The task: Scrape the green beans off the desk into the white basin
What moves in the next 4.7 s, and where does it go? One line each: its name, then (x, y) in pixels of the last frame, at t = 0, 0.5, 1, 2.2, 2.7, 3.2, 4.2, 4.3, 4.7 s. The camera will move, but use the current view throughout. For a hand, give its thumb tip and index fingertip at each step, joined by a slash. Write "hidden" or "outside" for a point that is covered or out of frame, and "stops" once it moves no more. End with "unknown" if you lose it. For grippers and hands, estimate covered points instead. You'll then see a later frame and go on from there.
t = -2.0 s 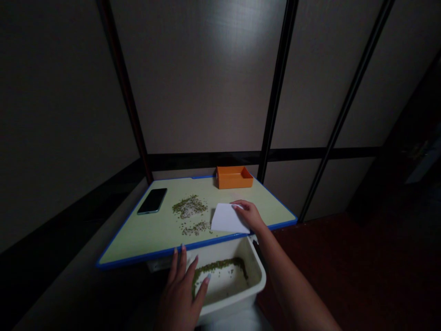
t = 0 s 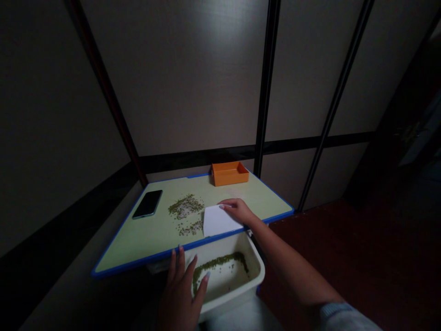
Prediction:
white plastic scraper: (220, 220) (222, 210) (230, 202) (214, 232) (213, 234) (216, 231) (213, 219) (216, 214) (226, 200)
right hand: (221, 206)/(217, 206) (228, 199)/(226, 197) (239, 194)/(244, 200) (222, 240)/(218, 235) (223, 244)/(217, 237) (226, 240)/(219, 233) (222, 227)/(216, 223) (224, 221)/(220, 217) (232, 207)/(229, 205)

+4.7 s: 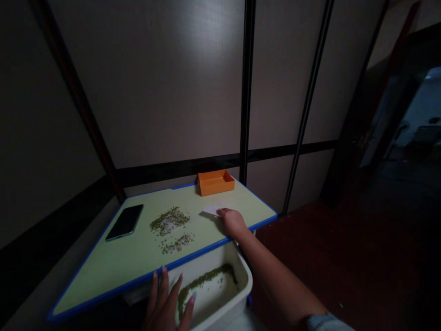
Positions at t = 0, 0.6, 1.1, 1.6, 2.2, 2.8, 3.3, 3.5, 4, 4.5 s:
white plastic scraper: (214, 211) (225, 200) (230, 204) (226, 214) (225, 216) stops
right hand: (219, 218)/(217, 216) (233, 205)/(227, 204) (242, 199)/(239, 202) (236, 205)/(236, 199) (235, 205)/(233, 205) (233, 207)/(232, 208) stops

